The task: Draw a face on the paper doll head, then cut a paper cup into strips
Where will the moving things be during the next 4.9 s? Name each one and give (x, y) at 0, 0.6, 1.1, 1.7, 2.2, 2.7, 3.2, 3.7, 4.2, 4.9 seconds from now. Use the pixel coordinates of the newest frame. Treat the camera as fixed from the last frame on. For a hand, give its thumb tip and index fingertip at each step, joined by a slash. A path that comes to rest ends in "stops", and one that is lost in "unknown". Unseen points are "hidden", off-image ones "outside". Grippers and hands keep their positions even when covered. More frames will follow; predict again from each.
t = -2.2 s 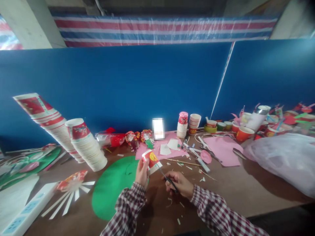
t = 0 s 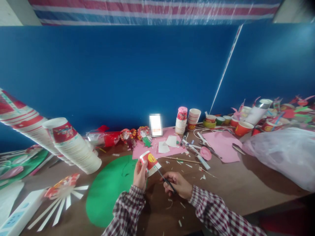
left hand: (147, 161)/(147, 160) (147, 161)/(146, 160) (147, 161)/(146, 160) (147, 161)/(146, 159) (147, 161)/(147, 159) (147, 161)/(146, 159) (148, 160)/(142, 154) stops
right hand: (163, 188)/(162, 181) (163, 187)/(162, 181) (164, 188)/(162, 181) (163, 186)/(162, 181) (164, 187)/(162, 181) (163, 185)/(162, 182) (163, 186)/(162, 182) (162, 186)/(162, 181) (161, 184)/(160, 180) (161, 182)/(161, 181)

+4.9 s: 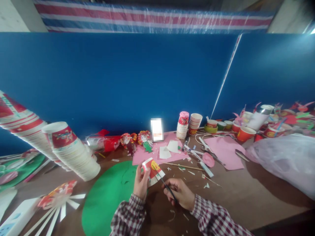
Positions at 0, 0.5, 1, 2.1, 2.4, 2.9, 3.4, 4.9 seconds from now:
red and white paper cup with yellow logo: (154, 170) (154, 171) (155, 171) (155, 172) (156, 172) (156, 173) (158, 175) (147, 171)
black-handled scissors: (167, 186) (167, 186) (167, 185) (167, 184) (166, 184) (167, 185) (168, 185) (173, 198)
left hand: (150, 168)/(145, 162) (150, 168)/(145, 161) (151, 169)/(147, 161) (151, 169)/(148, 162) (151, 169)/(148, 163) (151, 169)/(149, 164) (154, 171)/(152, 166) (142, 167)/(145, 164)
right hand: (163, 191)/(163, 189) (162, 192)/(163, 189) (162, 187)/(162, 187) (161, 187)/(162, 187) (161, 186)/(162, 186) (161, 187)/(163, 188) (163, 188)/(165, 191) (175, 211)/(171, 205)

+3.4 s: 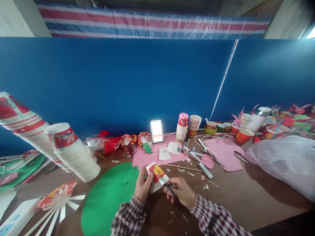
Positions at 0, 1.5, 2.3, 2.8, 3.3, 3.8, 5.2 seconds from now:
red and white paper cup with yellow logo: (157, 176) (147, 172) (138, 158) (142, 159) (146, 160) (148, 161) (149, 161)
black-handled scissors: (167, 186) (173, 199) (160, 180) (160, 178) (163, 177) stops
left hand: (154, 172)/(151, 167) (142, 167)/(145, 165) (134, 156)/(139, 154) (139, 157)/(140, 154) (142, 158)/(142, 156) (144, 159)/(145, 158) (146, 159)/(146, 158)
right hand: (162, 189)/(164, 192) (175, 212)/(171, 206) (159, 188)/(156, 184) (159, 184)/(157, 181) (162, 181)/(157, 179) stops

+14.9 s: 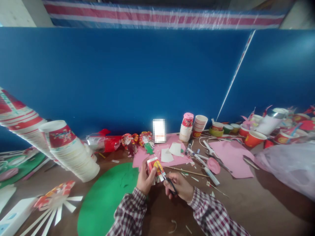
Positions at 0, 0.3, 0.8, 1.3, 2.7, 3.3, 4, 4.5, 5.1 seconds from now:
red and white paper cup with yellow logo: (156, 168) (156, 169) (156, 169) (156, 169) (156, 169) (155, 170) (149, 166) (147, 164) (144, 163)
black-handled scissors: (168, 180) (168, 180) (168, 180) (167, 181) (167, 180) (166, 179) (164, 184) (167, 179) (169, 172)
left hand: (155, 167)/(150, 158) (154, 167)/(150, 157) (154, 166)/(150, 157) (154, 167)/(151, 158) (154, 167)/(152, 159) (152, 165)/(150, 159) (144, 162)/(142, 158) unknown
right hand: (163, 181)/(164, 185) (163, 181)/(165, 186) (163, 181)/(165, 186) (162, 183)/(164, 186) (162, 183)/(165, 188) (162, 183)/(164, 187) (162, 190)/(161, 190) (170, 185)/(164, 186) (171, 174)/(165, 178)

